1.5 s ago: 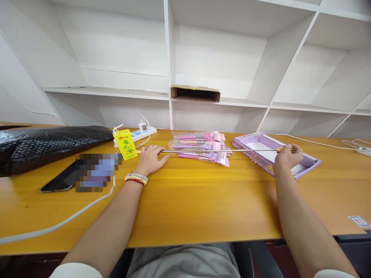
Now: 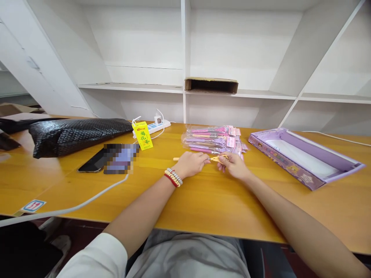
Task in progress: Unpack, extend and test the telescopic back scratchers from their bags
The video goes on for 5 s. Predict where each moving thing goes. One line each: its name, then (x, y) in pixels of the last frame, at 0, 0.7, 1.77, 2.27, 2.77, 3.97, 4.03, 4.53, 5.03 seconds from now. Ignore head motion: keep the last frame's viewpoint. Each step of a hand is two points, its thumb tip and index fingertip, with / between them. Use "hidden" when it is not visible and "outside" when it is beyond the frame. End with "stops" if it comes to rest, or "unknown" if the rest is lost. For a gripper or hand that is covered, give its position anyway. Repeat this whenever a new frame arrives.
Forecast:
yellow telescopic back scratcher: (202, 159) (227, 143) (233, 142) (224, 142) (213, 147) (202, 160) (202, 160) (204, 164) (204, 160)
left hand: (209, 161)/(206, 161) (180, 146)/(183, 146) (170, 141)/(173, 139) (162, 138)/(159, 141) (169, 151)/(168, 152) (196, 161)/(192, 161) (197, 161)/(191, 161) (200, 166)/(193, 166) (201, 163)/(195, 162)
right hand: (219, 158)/(217, 160) (292, 136)/(290, 138) (326, 141)/(317, 144) (305, 144)/(304, 142) (272, 139)/(267, 142) (213, 164)/(216, 163) (213, 164)/(216, 163) (214, 163)/(216, 168) (215, 160)/(213, 160)

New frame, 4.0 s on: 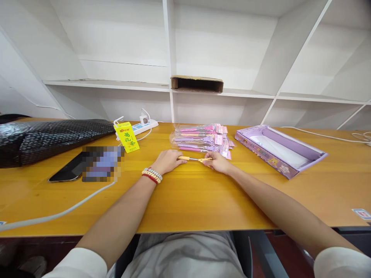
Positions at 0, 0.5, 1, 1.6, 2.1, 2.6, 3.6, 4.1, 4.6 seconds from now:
yellow telescopic back scratcher: (192, 159) (193, 163) (193, 160) (184, 152) (185, 155) (186, 153) (205, 139) (202, 140) (205, 141)
left hand: (186, 161)/(180, 161) (189, 165)/(183, 166) (191, 162)/(184, 162) (181, 156)/(183, 154) (183, 158)/(184, 155) (183, 155)/(187, 153) (160, 144)/(164, 142) (159, 144)/(163, 142) (165, 144)/(168, 145)
right hand: (203, 162)/(205, 161) (203, 161)/(205, 167) (204, 159)/(202, 158) (282, 147)/(282, 146) (279, 155)/(285, 153) (269, 139)/(269, 136) (264, 129)/(262, 131) stops

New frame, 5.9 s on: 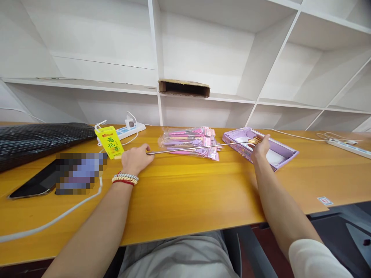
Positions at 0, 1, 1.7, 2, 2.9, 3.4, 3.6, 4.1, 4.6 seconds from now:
yellow telescopic back scratcher: (194, 149) (175, 162) (184, 167) stops
clear plastic bag: hidden hidden hidden hidden (176, 156) (173, 161) (173, 159) (188, 145) (186, 160)
left hand: (154, 154)/(150, 151) (173, 161)/(175, 158) (183, 168)/(184, 168) (185, 168)/(183, 163) (165, 146)/(162, 143) (160, 147)/(155, 145) (162, 145)/(159, 145) (185, 162)/(183, 159) (174, 155)/(161, 137)
right hand: (266, 134)/(256, 135) (254, 139)/(255, 138) unknown

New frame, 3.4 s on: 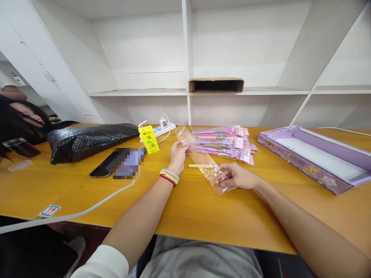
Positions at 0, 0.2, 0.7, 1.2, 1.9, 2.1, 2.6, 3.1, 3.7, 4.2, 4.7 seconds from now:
yellow telescopic back scratcher: (213, 166) (213, 166) (213, 166) (213, 166) (213, 166) (213, 166) (213, 166) (213, 166) (213, 167) (205, 152) (211, 156)
clear plastic bag: (202, 160) (202, 157) (217, 144) (215, 159) (221, 152) (234, 143) (227, 156) (227, 157) (256, 136) (248, 143) (233, 152)
left hand: (189, 145)/(184, 143) (191, 143)/(188, 143) (214, 161)/(212, 158) (202, 153)/(191, 135) (201, 152)/(202, 150) (209, 154)/(208, 154) (223, 171)/(225, 166) (223, 170)/(223, 152) (215, 169)/(212, 167) (204, 156)/(204, 154) (213, 159)/(212, 152)
right hand: (222, 187)/(217, 177) (220, 180)/(217, 172) (222, 164)/(223, 157) (226, 173)/(218, 161) (244, 151)/(228, 150) (258, 142)/(236, 138) (225, 158)/(225, 148) (228, 156)/(229, 153) (252, 143)/(253, 141) (241, 149)/(244, 145) (229, 160)/(240, 141)

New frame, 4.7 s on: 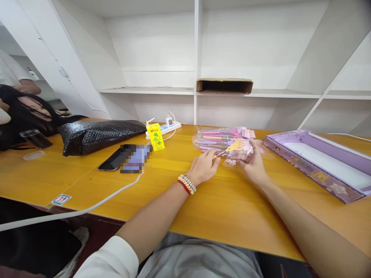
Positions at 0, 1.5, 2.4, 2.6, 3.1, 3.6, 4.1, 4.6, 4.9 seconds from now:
clear plastic bag: (239, 153) (230, 156) (231, 148) (232, 149) (233, 150) (243, 145) (247, 143) (245, 143) (241, 145)
left hand: (219, 159)/(219, 152) (223, 162)/(225, 154) (221, 160)/(223, 155) (222, 161)/(225, 157) (224, 162)/(225, 159) (225, 161)/(215, 169) (221, 158)/(217, 163) (219, 159)/(219, 155) (219, 159)/(220, 155)
right hand: (235, 161)/(247, 142) (225, 168)/(224, 163) (227, 163)/(227, 163) (226, 165)/(227, 160) (226, 167)/(225, 159) (237, 159)/(236, 153) (240, 154)/(241, 148) (242, 151)/(242, 148) (243, 151)/(241, 148)

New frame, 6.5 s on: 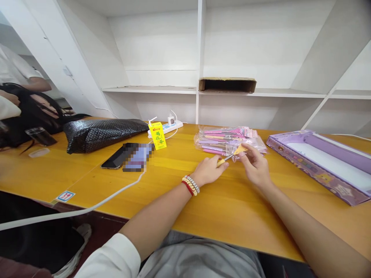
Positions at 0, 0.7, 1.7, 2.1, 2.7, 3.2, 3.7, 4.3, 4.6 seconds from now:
yellow telescopic back scratcher: (224, 160) (229, 155) (242, 159) (245, 158) (252, 155) (252, 155) (254, 153) stops
clear plastic bag: (249, 144) (250, 142) (270, 149) (279, 145) (284, 143) (271, 145) (273, 143) (270, 142) (267, 141)
left hand: (227, 165)/(223, 162) (221, 153)/(221, 157) (229, 167)/(226, 165) (229, 169)/(226, 156) (231, 171)/(229, 166) (232, 172)/(224, 174) (230, 169)/(231, 164) (232, 171)/(229, 165) (233, 172)/(231, 166)
right hand: (241, 155)/(241, 145) (229, 167)/(227, 151) (249, 148)/(247, 150) (247, 149)/(242, 151) (249, 148)/(244, 153) (244, 151)/(241, 157) (246, 150)/(242, 156) (240, 154)/(236, 162) (236, 157)/(232, 162)

